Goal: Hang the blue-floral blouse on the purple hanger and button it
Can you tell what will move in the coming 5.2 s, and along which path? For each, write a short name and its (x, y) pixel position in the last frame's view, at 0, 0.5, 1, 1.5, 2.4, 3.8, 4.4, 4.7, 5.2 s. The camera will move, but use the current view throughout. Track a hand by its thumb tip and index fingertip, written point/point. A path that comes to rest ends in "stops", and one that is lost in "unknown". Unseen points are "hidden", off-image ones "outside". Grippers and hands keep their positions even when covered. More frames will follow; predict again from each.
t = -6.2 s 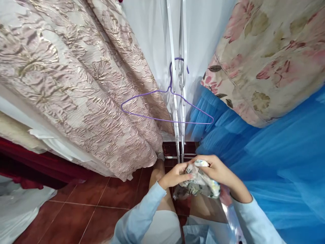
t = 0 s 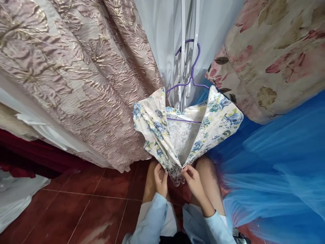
blue-floral white blouse: (183, 137) (186, 130) (186, 129) (182, 130) (191, 122) (200, 125) (204, 118) (202, 122) (194, 154)
left hand: (166, 171)/(161, 165) (181, 172)/(184, 164) (183, 172)/(183, 173) (191, 176)/(190, 179) (191, 112)/(192, 109) (180, 128)/(180, 132) (181, 131)/(184, 131) (178, 137)/(182, 138) (195, 151)/(197, 153)
right hand: (182, 171)/(185, 176) (181, 170)/(183, 175) (180, 157)/(182, 166) (186, 116)/(187, 123) (194, 114)/(196, 122) (185, 153)/(184, 157) (201, 133)/(202, 119) (213, 102)/(215, 96) (203, 145)/(198, 146)

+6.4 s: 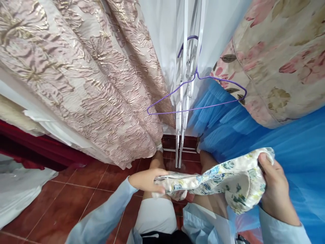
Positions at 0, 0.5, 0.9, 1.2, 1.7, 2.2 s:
blue-floral white blouse: (221, 180) (183, 169) (182, 149) (189, 151) (196, 148) (184, 131)
purple wire hanger: (197, 84) (197, 84) (197, 84) (203, 82) (218, 82) (197, 82)
left hand: (166, 196)/(167, 186) (140, 130)/(141, 132) (144, 99)/(146, 103) (157, 104)/(155, 107) (155, 118)/(151, 116) (158, 120)/(155, 118)
right hand: (257, 154)/(255, 158) (207, 172)/(201, 162) (206, 170)/(207, 174) (213, 170)/(214, 174) (232, 134)/(232, 133) (222, 91)/(217, 92)

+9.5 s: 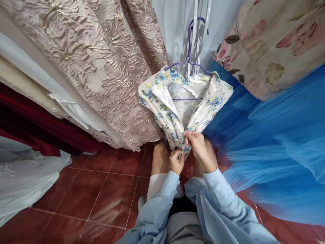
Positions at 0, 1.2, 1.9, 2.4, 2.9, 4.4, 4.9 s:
blue-floral white blouse: (182, 108) (182, 108) (184, 105) (180, 105) (183, 130) (211, 113) (192, 108)
left hand: (182, 154)/(183, 155) (185, 86)/(186, 91) (181, 68)/(184, 75) (131, 84)/(136, 86) (170, 116)/(171, 119) (189, 138)/(187, 138) (150, 101)/(152, 102)
right hand: (184, 134)/(186, 140) (185, 91)/(190, 98) unknown

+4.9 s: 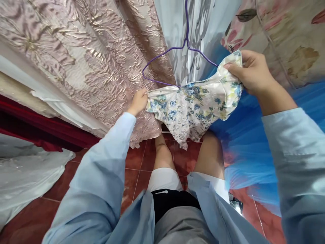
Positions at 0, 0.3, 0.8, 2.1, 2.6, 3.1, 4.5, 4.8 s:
blue-floral white blouse: (193, 105) (190, 101) (191, 101) (185, 121) (182, 112) (187, 105) (196, 99) (199, 97)
purple wire hanger: (186, 56) (186, 56) (186, 56) hidden hidden (211, 53) stops
left hand: (147, 96)/(148, 98) (151, 81)/(148, 81) (152, 52)/(150, 59) unknown
right hand: (223, 67)/(223, 65) (223, 68)/(222, 67) (223, 69)/(220, 70) (209, 148)/(208, 145) (204, 152)/(203, 151) (181, 138)/(184, 139) (190, 143)/(190, 149) (189, 138)/(190, 144)

